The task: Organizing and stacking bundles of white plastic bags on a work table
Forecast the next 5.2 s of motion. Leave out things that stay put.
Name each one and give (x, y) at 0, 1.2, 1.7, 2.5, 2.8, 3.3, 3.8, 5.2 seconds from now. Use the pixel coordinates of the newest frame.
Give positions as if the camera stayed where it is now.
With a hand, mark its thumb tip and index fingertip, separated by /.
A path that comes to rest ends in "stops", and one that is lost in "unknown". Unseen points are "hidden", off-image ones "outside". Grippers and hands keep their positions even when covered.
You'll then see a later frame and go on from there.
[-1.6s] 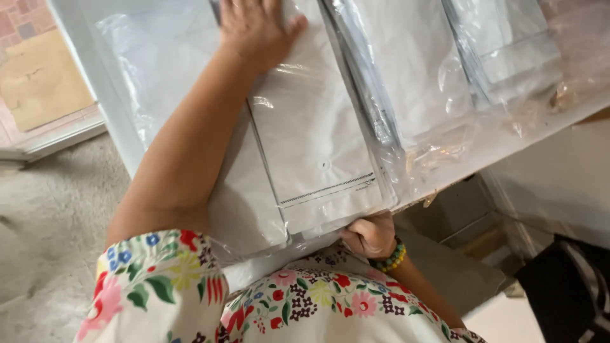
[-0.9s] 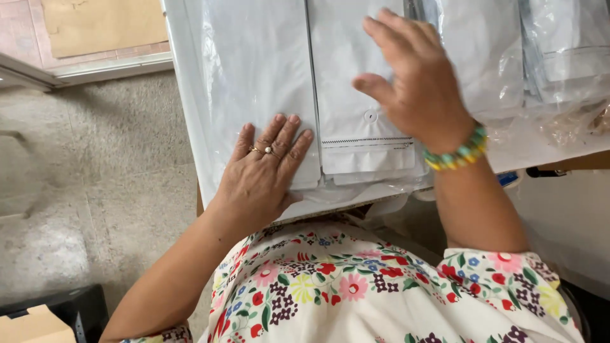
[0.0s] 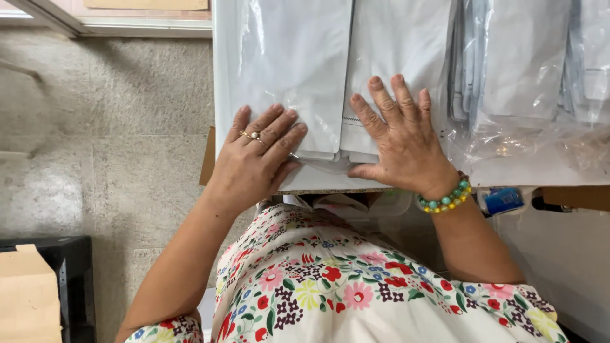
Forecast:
stack of plain white bags in clear plastic: (294, 52) (294, 52) (298, 42) (306, 40) (305, 41) (300, 43) (318, 57) (333, 62)
left hand: (302, 158)/(305, 128) (341, 161)/(334, 164) (348, 164)/(342, 164) (291, 136)/(259, 77) (291, 136)/(261, 80) (289, 141)/(263, 84) (303, 163)/(259, 86) (316, 133)/(318, 80)
right hand: (348, 179)/(355, 97) (338, 182)/(337, 179) (345, 164)/(355, 166) (326, 189)/(344, 151) (338, 195)/(346, 148) (351, 211)/(337, 151) (392, 233)/(371, 159) (339, 189)/(355, 172)

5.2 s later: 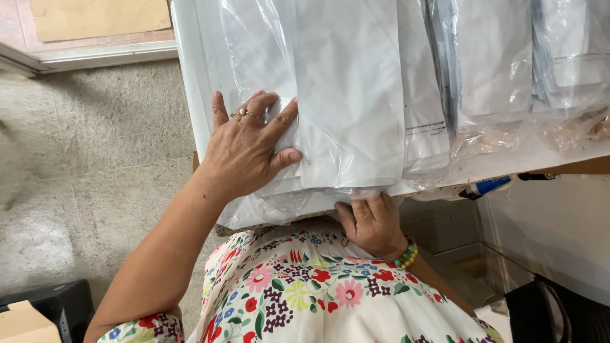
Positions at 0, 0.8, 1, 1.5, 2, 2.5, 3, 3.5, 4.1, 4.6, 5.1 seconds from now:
stack of plain white bags in clear plastic: (310, 78) (310, 72) (305, 69) (300, 66) (289, 68) (284, 69) (284, 67) (284, 70) (281, 71) (269, 72) (249, 70)
stack of white valve bags in clear plastic: (415, 71) (415, 71) (415, 71) (415, 71) (415, 71) (415, 71) (415, 71) (415, 71) (415, 71) (377, 47) (361, 52)
left hand: (305, 156)/(298, 101) (300, 162)/(297, 114) (298, 164)/(297, 116) (306, 163)/(301, 111) (313, 135)/(307, 85) (308, 127)/(305, 76) (308, 132)/(311, 83) (328, 140)/(318, 80) (311, 27)/outside outside outside
right hand: (335, 204)/(349, 186) (341, 198)/(369, 175) (339, 196)/(367, 167) (336, 193)/(361, 168) (341, 198)/(359, 176) (338, 192)/(364, 171) (335, 192)/(355, 172) (340, 191)/(360, 171) (405, 187)/(415, 179) outside outside/(403, 1)

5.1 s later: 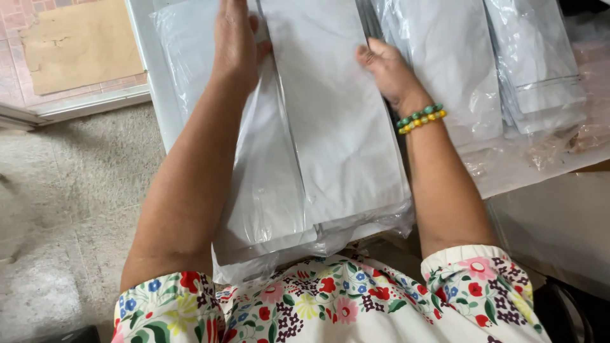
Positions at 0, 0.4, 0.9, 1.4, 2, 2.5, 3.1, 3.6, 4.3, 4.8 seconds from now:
stack of white valve bags in clear plastic: (329, 105) (329, 106) (329, 107) (336, 129) (336, 129) (328, 126) (327, 129) (335, 135) (338, 112) (344, 124)
left hand: outside (354, 153)/(333, 99) (304, 248)/(340, 213) (311, 250)/(304, 194) (321, 250)/(318, 244) (262, 197)/(204, 145) (309, 184)/(277, 126) (332, 261)/(326, 185) (309, 218)/(329, 199) (331, 240)/(336, 229)
right hand: (358, 45)/(368, 44) (350, 53)/(364, 46) (307, 183)/(298, 124) (334, 225)/(326, 157) (352, 241)/(353, 231) (365, 167)/(379, 114) (347, 198)/(357, 129) (346, 242)/(369, 174) (393, 298)/(383, 289) (339, 236)/(337, 182)

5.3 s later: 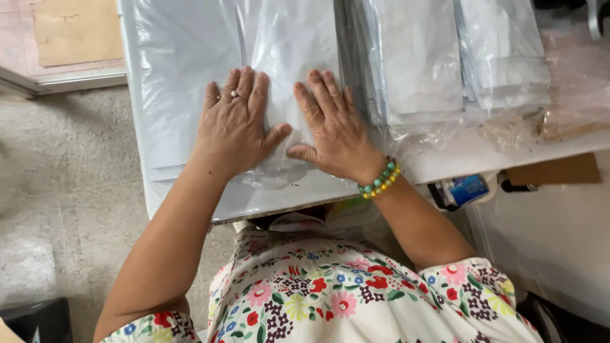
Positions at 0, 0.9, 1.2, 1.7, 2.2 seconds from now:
stack of white valve bags in clear plastic: (294, 57) (284, 48) (288, 66) stops
left hand: (292, 126)/(262, 76) (230, 97)/(211, 61) (244, 108)/(232, 72) (247, 185)/(242, 130) (223, 186)/(255, 162)
right hand: (282, 155)/(297, 85) (264, 109)/(288, 63) (261, 106)/(290, 62) (298, 153)/(331, 103) (331, 165)/(346, 144)

